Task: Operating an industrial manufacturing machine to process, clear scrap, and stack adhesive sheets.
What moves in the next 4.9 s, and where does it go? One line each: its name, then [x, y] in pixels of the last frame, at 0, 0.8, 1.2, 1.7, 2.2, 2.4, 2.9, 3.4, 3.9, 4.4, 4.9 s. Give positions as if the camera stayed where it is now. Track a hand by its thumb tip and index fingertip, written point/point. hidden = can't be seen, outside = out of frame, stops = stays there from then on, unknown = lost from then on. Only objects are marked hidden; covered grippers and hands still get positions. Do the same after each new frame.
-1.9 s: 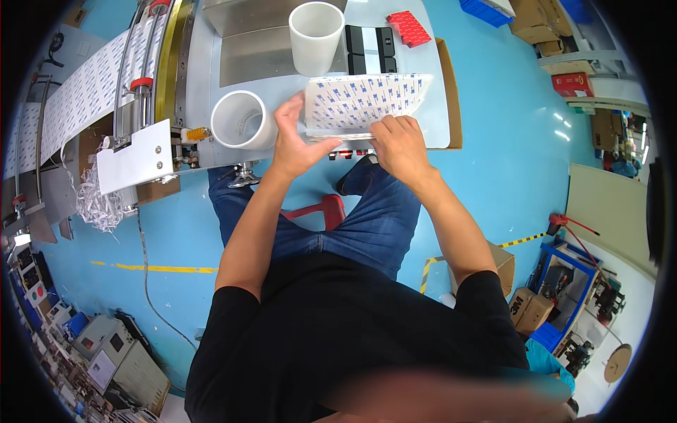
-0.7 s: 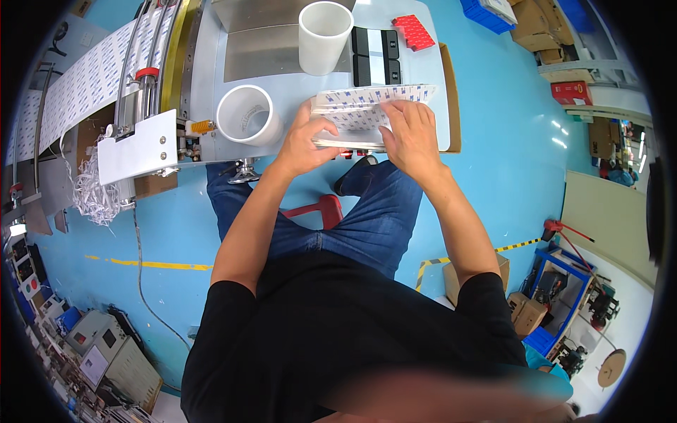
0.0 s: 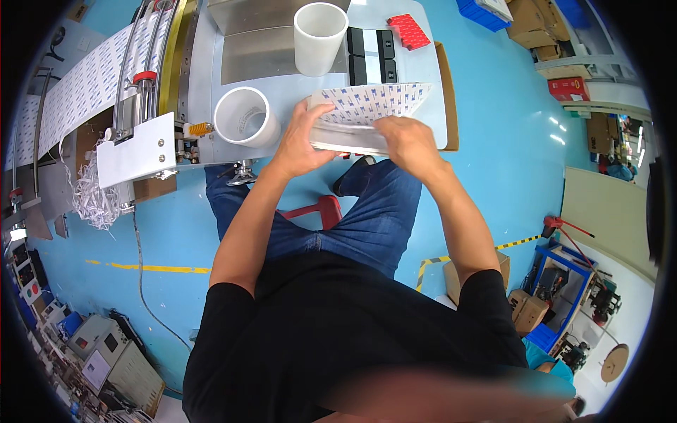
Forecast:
left hand: [337, 152]/[333, 106] [335, 149]/[330, 135] [336, 146]/[329, 133] [335, 149]/[327, 135] [336, 146]/[325, 118] [340, 144]/[319, 108] [338, 146]/[330, 94] [338, 147]/[329, 127] stops
right hand: [388, 136]/[381, 129] [391, 104]/[390, 89] [399, 117]/[398, 110] [395, 130]/[380, 112] [380, 127]/[376, 109] [380, 128]/[374, 112] [375, 130]/[368, 120] [383, 115]/[381, 90] [383, 115]/[380, 87] [382, 124]/[381, 104] [393, 124]/[385, 117]

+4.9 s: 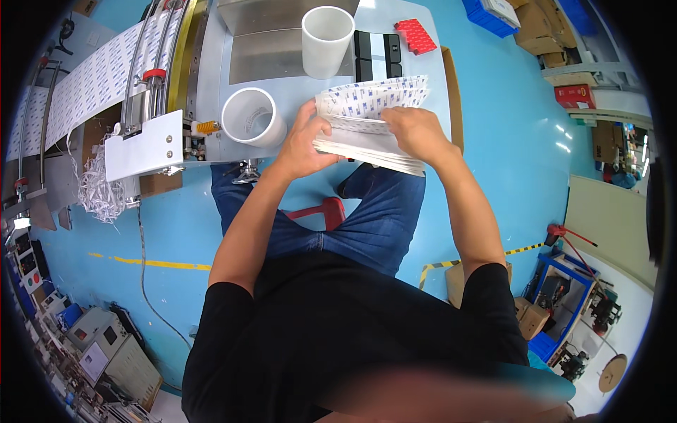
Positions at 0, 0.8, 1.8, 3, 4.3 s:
stack of adhesive sheets with blue 3M print: [369, 100] [367, 105] [367, 104] [372, 113] [379, 117]
stack of white-backed adhesive sheets: [368, 152] [370, 147] [370, 145] [371, 125] [379, 127]
left hand: [341, 156]/[328, 131] [341, 151]/[331, 129] [344, 148]/[333, 129] [349, 136]/[356, 107] [366, 128]/[362, 101]
right hand: [396, 129]/[389, 122] [392, 110]/[390, 88] [382, 122]/[366, 98] [390, 137]/[385, 98] [406, 128]/[408, 122]

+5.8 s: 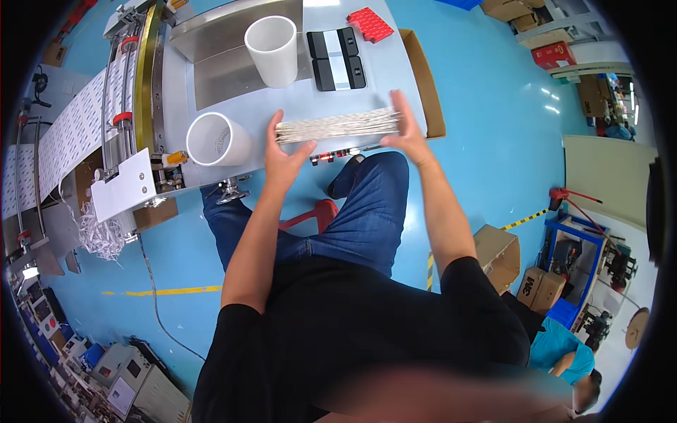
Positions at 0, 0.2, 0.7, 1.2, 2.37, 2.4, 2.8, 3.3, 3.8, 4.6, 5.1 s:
stack of adhesive sheets with blue 3M print: [337, 122] [337, 124] [335, 122] [334, 118] [335, 118] [335, 117] [336, 118] [337, 117] [336, 111] [335, 108] [332, 119]
stack of white-backed adhesive sheets: [338, 131] [338, 133] [336, 131] [334, 128] [337, 133] [337, 134] [337, 134] [338, 136] [339, 137] [340, 136] [337, 149]
left hand: [313, 143]/[282, 113] [305, 144]/[268, 109] [307, 144]/[283, 110] [308, 138]/[280, 112] [303, 140]/[277, 129] [303, 140]/[277, 130] [307, 142]/[280, 114] [307, 141]/[281, 127] [308, 144]/[290, 129] [309, 145]/[290, 132] [306, 156]/[307, 143]
right hand: [380, 143]/[398, 92] [376, 143]/[401, 92] [398, 125]/[394, 118] [398, 119]/[394, 118] [395, 114]/[394, 112] [398, 113]/[397, 110] [390, 121]/[382, 121] [382, 126]/[375, 127] [387, 115]/[380, 113] [386, 117]/[390, 90] [356, 116]/[355, 104]

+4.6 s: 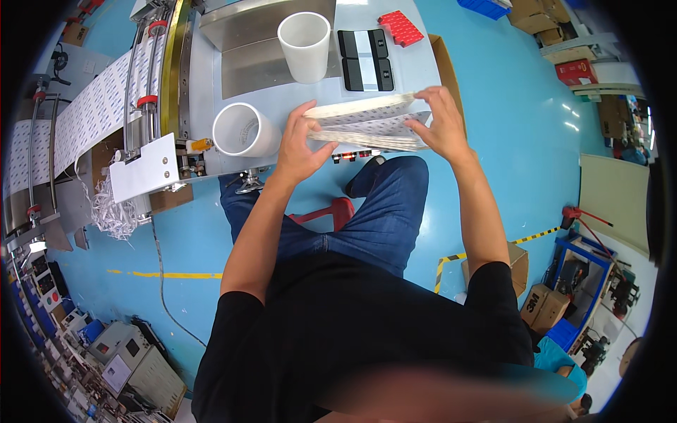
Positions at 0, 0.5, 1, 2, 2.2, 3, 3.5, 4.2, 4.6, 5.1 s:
stack of adhesive sheets with blue 3M print: [362, 109] [358, 119] [358, 105] [387, 100] [389, 98] [354, 104] [367, 101] [374, 95] stops
stack of white-backed adhesive sheets: [366, 137] [362, 149] [349, 164] [353, 158] [355, 159] [348, 162] [346, 166] [358, 163] [366, 190] [371, 215]
left hand: [334, 143]/[316, 129] [330, 154]/[333, 141] [326, 172]/[330, 167] [319, 167]/[330, 156] [321, 170]/[332, 159] [315, 177]/[324, 166] [314, 181]/[327, 167] [337, 195]/[334, 166] [338, 186]/[338, 175] [346, 207]/[346, 196]
right hand: [412, 122]/[418, 96] [382, 118]/[382, 107] [394, 105]/[392, 94] [421, 102]/[411, 86] [419, 101]/[412, 86] [380, 109]/[380, 90] [388, 90]/[388, 68] [388, 166]/[391, 155] [411, 186]/[416, 169] [381, 184]/[385, 179]

